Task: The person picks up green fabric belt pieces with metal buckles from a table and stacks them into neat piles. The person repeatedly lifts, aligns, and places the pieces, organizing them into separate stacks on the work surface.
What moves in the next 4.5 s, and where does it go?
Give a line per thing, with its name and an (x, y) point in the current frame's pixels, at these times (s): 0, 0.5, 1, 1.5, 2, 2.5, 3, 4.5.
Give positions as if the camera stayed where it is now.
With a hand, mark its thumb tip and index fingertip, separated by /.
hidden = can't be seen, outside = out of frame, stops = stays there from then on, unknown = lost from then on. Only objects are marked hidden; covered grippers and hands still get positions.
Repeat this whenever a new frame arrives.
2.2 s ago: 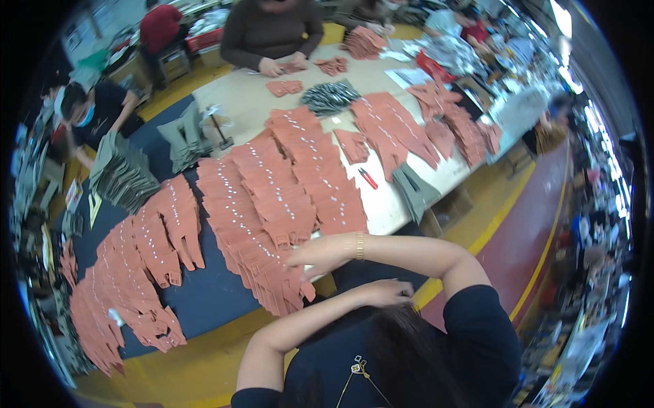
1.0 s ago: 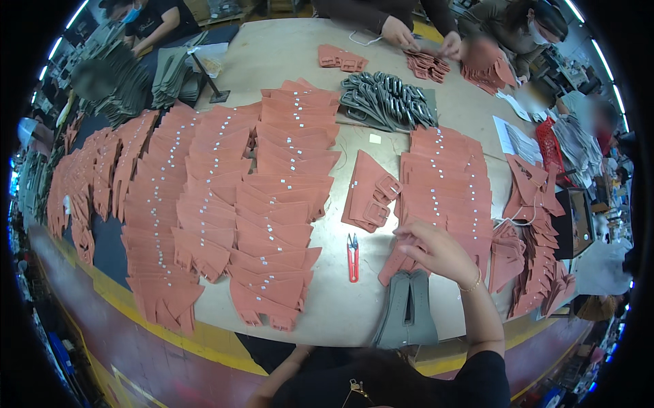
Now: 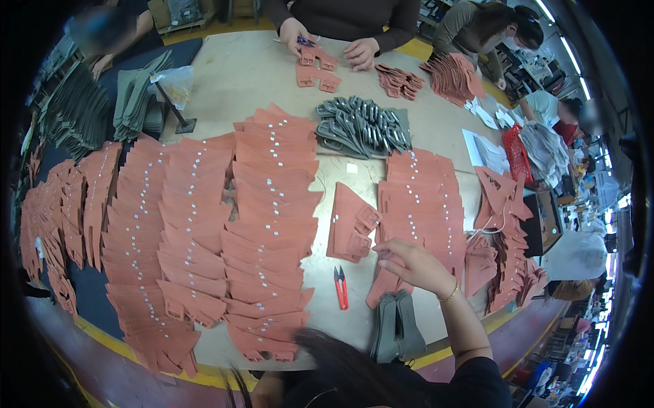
bunch of green buckle pieces: (385, 129) (385, 129) (385, 129) (385, 129) (385, 129) (388, 126) (387, 115) (412, 242)
left hand: (304, 333)/(295, 320) (302, 358)/(291, 345) (358, 373)/(357, 353) (339, 172)/(347, 169) (333, 147)/(342, 147) (367, 137)/(358, 141) (397, 122)/(356, 113) (388, 242)/(365, 217)
right hand: (382, 266)/(377, 252) (423, 311)/(431, 292) (416, 309)/(419, 287) (412, 174)/(418, 150) (386, 149)/(394, 122) (398, 131)/(396, 120) (399, 122)/(388, 117) (416, 263)/(429, 243)

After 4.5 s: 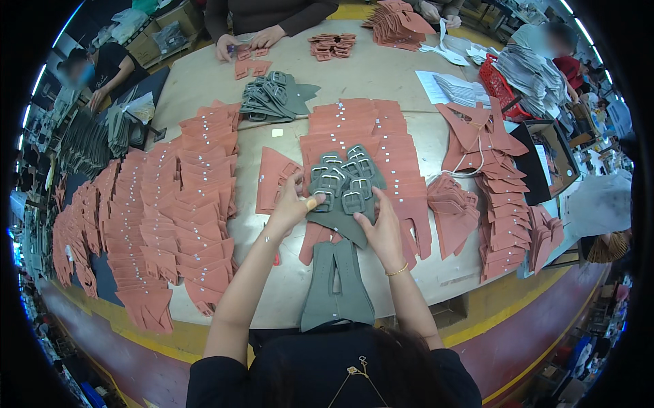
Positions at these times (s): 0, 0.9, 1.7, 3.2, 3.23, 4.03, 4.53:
bunch of green buckle pieces: (344, 192) (345, 191) (359, 148) (361, 152) (363, 152) (390, 125) (208, 235)
left hand: (323, 196)/(303, 176) (323, 190)/(313, 180) (344, 145)/(338, 132) (345, 139)/(332, 138) (344, 138)/(332, 137) (379, 115)/(358, 92) (188, 227)/(187, 212)
right hand: (359, 216)/(374, 193) (352, 212)/(367, 205) (374, 147)/(383, 134) (376, 140)/(386, 133) (376, 140)/(385, 133) (406, 137)/(401, 129) (219, 221)/(219, 191)

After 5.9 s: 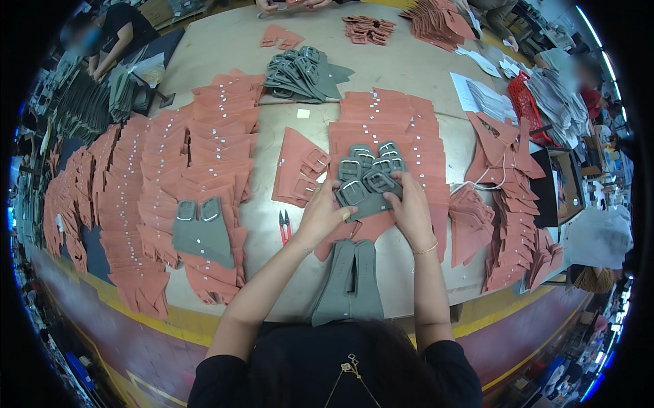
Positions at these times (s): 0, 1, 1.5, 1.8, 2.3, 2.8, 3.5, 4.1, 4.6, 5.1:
green double-buckle piece: (366, 196) (212, 210) (207, 205) (207, 203) (196, 216) stops
green double-buckle piece: hidden (369, 180) (369, 180) (371, 179) (375, 174) (349, 166) (197, 186) (204, 179) stops
green double-buckle piece: hidden hidden hidden hidden hidden hidden (374, 172) (374, 172) (378, 170) (382, 161)
left hand: (354, 212)/(337, 187) (193, 195)/(187, 185) (186, 192)/(181, 185) (203, 190)/(195, 168) (252, 204)/(243, 173) (283, 192)/(286, 176) (186, 164)/(191, 171) (187, 164)/(183, 176) (182, 167)/(178, 172) (171, 179)/(167, 174)
right hand: (390, 193)/(394, 183) (223, 205)/(236, 202) (270, 192)/(289, 183) (388, 184)/(402, 178) (396, 179)/(407, 179) (366, 159)/(379, 157) (218, 166)/(233, 162) (244, 166)/(260, 157) (391, 177)/(409, 168) (396, 160)/(411, 158)

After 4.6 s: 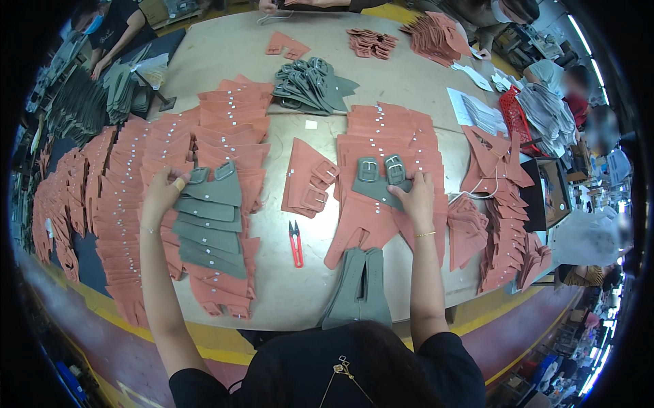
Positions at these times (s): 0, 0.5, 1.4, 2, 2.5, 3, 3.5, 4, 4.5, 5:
green double-buckle piece: (381, 182) (385, 172) (243, 139) (218, 166) (215, 171) stops
pile of green buckle pieces: (311, 86) (311, 86) (311, 86) (311, 86) (311, 90) (316, 84) (306, 84) (303, 87) (302, 84) (320, 68)
left hand: (186, 174)/(180, 180) (175, 187)/(169, 182) (188, 147)/(205, 140) (191, 164)/(183, 152) (261, 95)/(264, 93) (305, 98)/(301, 110) (299, 89)/(296, 115) (306, 99)/(303, 104) (300, 86)/(299, 96) (294, 75)/(295, 78)
right hand: (393, 187)/(409, 179) (397, 172)/(411, 170) (270, 133)/(287, 112) (286, 123)/(292, 120) (332, 95)/(343, 94) (370, 65)/(377, 71) (323, 92)/(330, 88) (327, 94)/(329, 86) (327, 96)/(337, 80) (354, 73)/(361, 67)

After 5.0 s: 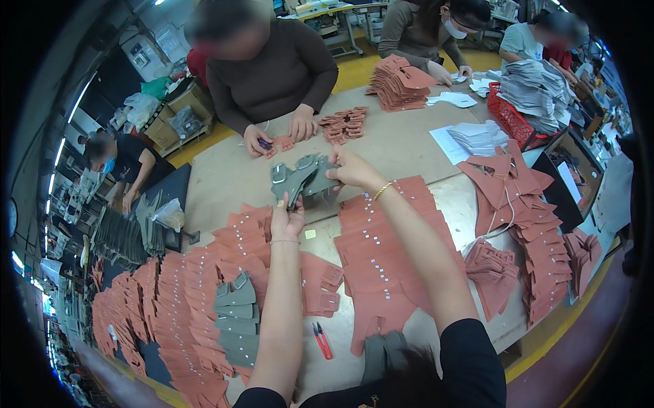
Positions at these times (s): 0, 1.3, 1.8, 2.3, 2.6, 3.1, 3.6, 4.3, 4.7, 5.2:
pile of green buckle pieces: (297, 181) (374, 301) (376, 304) (354, 303) (354, 303) (354, 303) (354, 303) (379, 290) stops
pair of green buckle pieces: hidden (479, 284) (340, 291) (187, 266) (240, 278) (234, 266) (232, 284) stops
left hand: (284, 191)/(287, 191) (358, 307)/(345, 290) (371, 279)/(368, 277) (206, 289)/(218, 277) (223, 273)/(225, 265) (225, 264)/(223, 257) (208, 264)/(202, 256) (363, 313)/(344, 297) (351, 304)/(344, 296) (363, 322)/(356, 313)
right hand: (327, 174)/(331, 164) (497, 274)/(490, 266) (391, 265)/(384, 256) (210, 245)/(214, 245) (257, 266)/(262, 263) (227, 257)/(233, 253) (273, 272)/(279, 263) (404, 282)/(415, 284) (405, 320)/(417, 310) (403, 320)/(418, 305)

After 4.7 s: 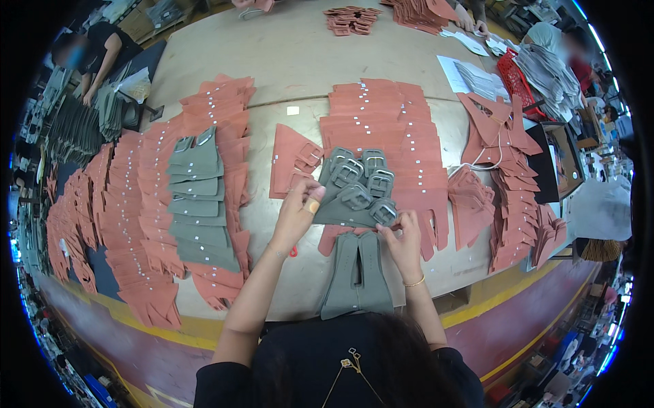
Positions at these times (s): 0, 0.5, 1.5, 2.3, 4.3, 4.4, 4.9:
pile of green buckle pieces: (356, 190) (357, 188) (359, 185) (357, 174) (352, 169) (354, 168) (349, 171)
green double-buckle piece: hidden hidden hidden hidden (382, 130) (366, 81) (357, 122)
left hand: (326, 195)/(317, 186) (335, 219)/(329, 207) (329, 198)/(329, 181) (335, 153)/(327, 151) (305, 133)/(317, 135) (311, 127)/(322, 131) (298, 159)/(312, 160)
right hand: (379, 225)/(394, 217) (377, 225)/(396, 211) (378, 214)/(394, 201) (383, 151)/(395, 134) (403, 138)/(398, 128) (395, 96)/(387, 87) (365, 192)/(363, 183)

